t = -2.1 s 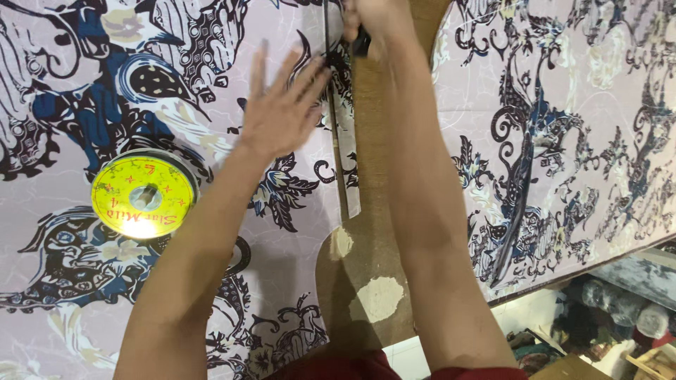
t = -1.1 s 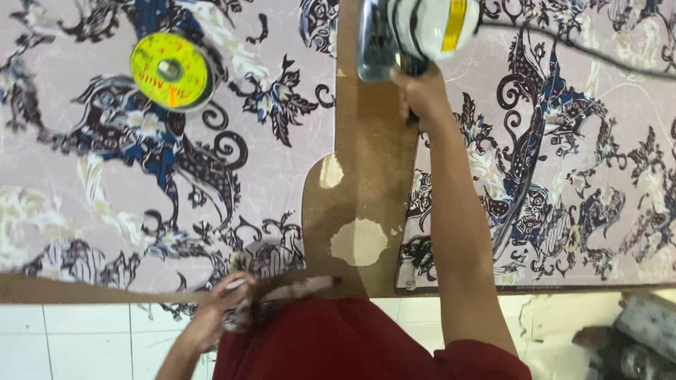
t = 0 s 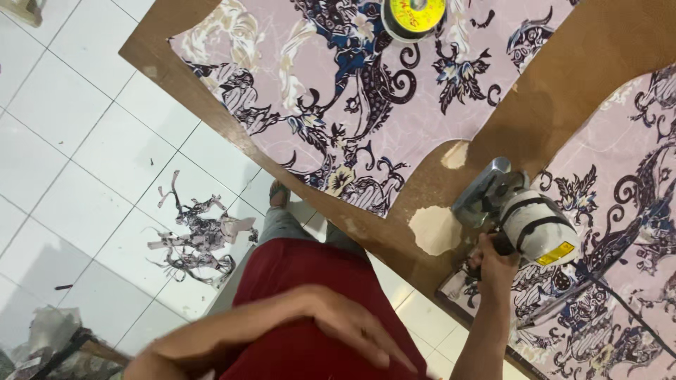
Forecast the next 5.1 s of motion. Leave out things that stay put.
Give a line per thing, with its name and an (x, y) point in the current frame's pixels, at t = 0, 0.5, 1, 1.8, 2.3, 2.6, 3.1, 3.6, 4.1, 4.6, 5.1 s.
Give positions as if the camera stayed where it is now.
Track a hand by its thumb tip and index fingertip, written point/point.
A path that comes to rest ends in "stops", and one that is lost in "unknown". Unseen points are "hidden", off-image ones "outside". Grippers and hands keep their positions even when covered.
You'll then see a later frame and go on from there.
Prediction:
white electric fabric cutter: (525, 220) (504, 247) (433, 308) (330, 302) (330, 305) (334, 304) (350, 293) (375, 279) (398, 252) (400, 223) (394, 212)
left hand: (359, 317)/(374, 318) (217, 212)/(223, 205) (306, 200)/(315, 194) (310, 206)/(317, 184) (298, 189)/(307, 155) (299, 191)/(308, 155) (300, 191)/(305, 155) (302, 185)/(310, 151) (276, 164)/(270, 125) (278, 160)/(271, 119) (279, 161)/(272, 118)
right hand: (481, 236)/(489, 239) (459, 255)/(466, 259) (393, 312)/(392, 325) (298, 331)/(301, 326) (287, 323)/(292, 316) (289, 321)/(296, 312) (307, 314)/(316, 302) (356, 305)/(364, 290) (397, 265)/(405, 247) (401, 230)/(408, 210) (396, 219)/(404, 196)

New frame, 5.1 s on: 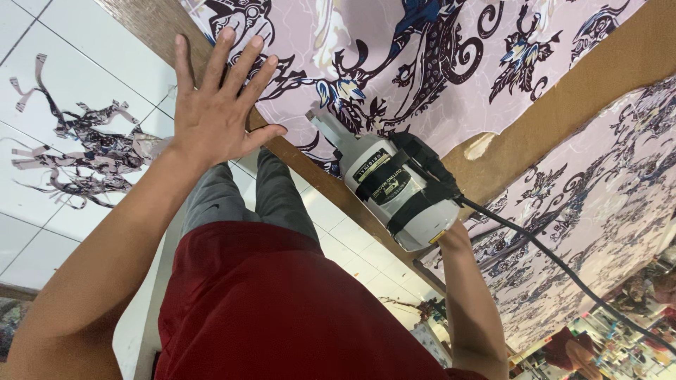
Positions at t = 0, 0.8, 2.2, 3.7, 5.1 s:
white electric fabric cutter: (391, 185) (313, 245) (128, 239) (161, 227) (194, 212)
left hand: (286, 133)/(276, 60) (270, 146)/(257, 76) (248, 140)/(287, 140) (247, 143)/(284, 145) (250, 142)/(284, 147)
right hand: (393, 194)/(403, 169) (299, 290)/(316, 263) (41, 260)/(80, 251) (96, 201)/(110, 210) (148, 136)/(140, 154)

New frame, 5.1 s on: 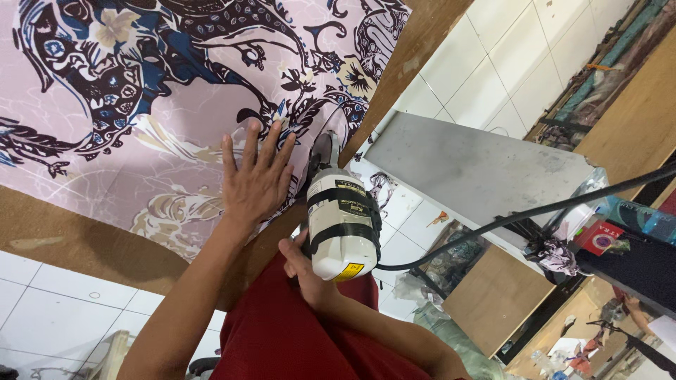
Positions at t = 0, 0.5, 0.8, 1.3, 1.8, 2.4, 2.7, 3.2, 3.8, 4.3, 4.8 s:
white electric fabric cutter: (341, 214) (362, 213) (397, 194) (390, 115) (362, 47) (358, 32) (354, 34) (336, 47) (305, 77) (275, 110) (246, 137)
left hand: (290, 165)/(291, 134) (288, 162)/(289, 131) (287, 154)/(284, 123) (264, 174)/(245, 155) (293, 166)/(266, 156) (285, 162)/(260, 151) (281, 164)/(254, 154) (258, 177)/(229, 172) (232, 197)/(201, 201) (220, 207)/(191, 213) (282, 194)/(275, 194)
right hand: (283, 242)/(297, 245) (324, 254)/(334, 249) (394, 225)/(401, 213) (428, 137)/(416, 122) (417, 57)/(386, 50) (411, 43)/(377, 41) (408, 46)/(372, 39) (392, 55)/(362, 52) (362, 87)/(335, 95) (327, 122)/(305, 133) (298, 151)/(278, 158)

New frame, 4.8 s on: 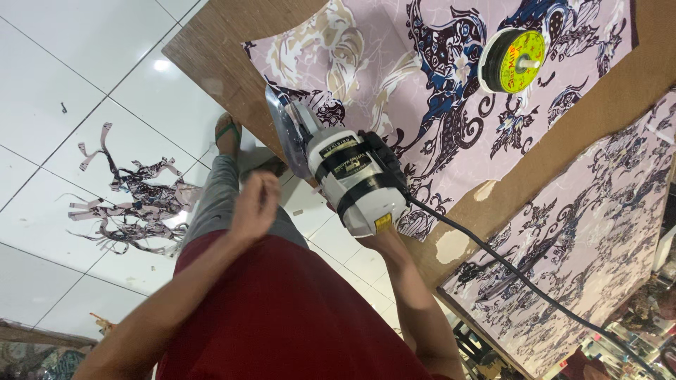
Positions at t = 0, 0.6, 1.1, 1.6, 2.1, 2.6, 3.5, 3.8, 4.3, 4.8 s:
white electric fabric cutter: (351, 172) (315, 100) (273, 61) (267, 73) (256, 57) (249, 52) (277, 165) (255, 245) (194, 257) (217, 240)
left hand: (277, 186)/(273, 178) (314, 169)/(291, 167) (310, 226)/(311, 219) (369, 238)/(384, 221) (366, 231)/(376, 212) (184, 258)/(185, 228) outside (256, 68)/(259, 62) (269, 111)/(272, 85) (270, 97)/(286, 64)
right hand: (337, 212)/(331, 195) (299, 160)/(306, 162) (276, 136)/(274, 114) (274, 137)/(278, 107) (264, 123)/(278, 86) (255, 122)/(270, 85) (237, 194)/(252, 178) (214, 259)/(229, 241) (139, 284)/(154, 270) (166, 253)/(176, 234)

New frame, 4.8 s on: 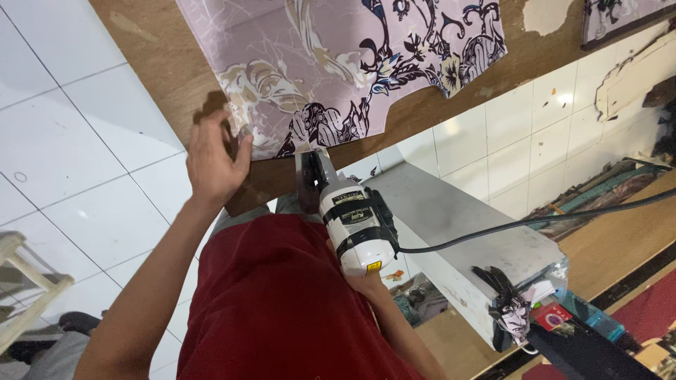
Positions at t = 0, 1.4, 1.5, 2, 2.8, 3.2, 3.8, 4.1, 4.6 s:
white electric fabric cutter: (352, 220) (355, 173) (357, 168) (354, 136) (346, 79) (341, 50) (332, 9) (342, 2) outside
left hand: (251, 139)/(227, 112) (256, 72)/(234, 32) (257, 71)/(235, 31) (254, 67)/(233, 29) (248, 62)/(228, 22) (250, 65)/(229, 23) (251, 67)/(226, 20) (249, 66)/(223, 17) (248, 62)/(222, 16)
right hand: (339, 254)/(331, 242) (328, 202)/(334, 205) (328, 198)/(336, 208) (324, 170)/(330, 178) (320, 124)/(325, 119) (320, 100)/(325, 89) (338, 64)/(326, 45) (369, 52)/(357, 21) (344, 6)/outside

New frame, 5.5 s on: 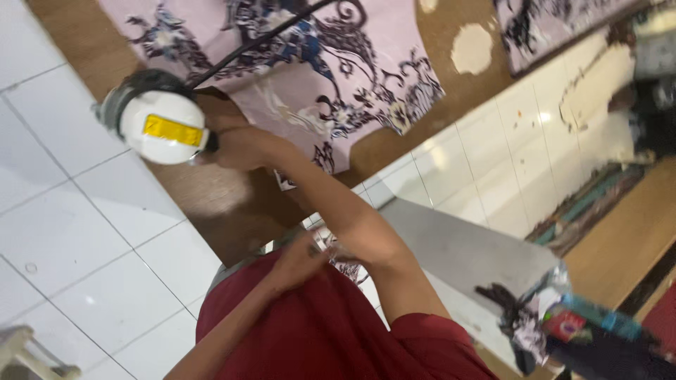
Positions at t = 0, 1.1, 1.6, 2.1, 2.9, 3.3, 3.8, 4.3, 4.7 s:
white electric fabric cutter: (156, 118) (257, 145) (281, 171) (263, 151) (249, 124) (242, 105) (242, 79) (222, 30) outside
left hand: (319, 245)/(314, 235) (194, 199)/(206, 195) (167, 66)/(175, 80) (171, 82)/(175, 93) (145, 46)/(139, 52) outside outside outside outside
right hand: (195, 163)/(195, 134) (272, 187)/(268, 174) (289, 213)/(283, 201) (242, 185)/(251, 187) (221, 159)/(234, 167) (216, 146)/(219, 140) (219, 125)/(225, 128) (207, 85)/(208, 94) (184, 47)/(180, 59)

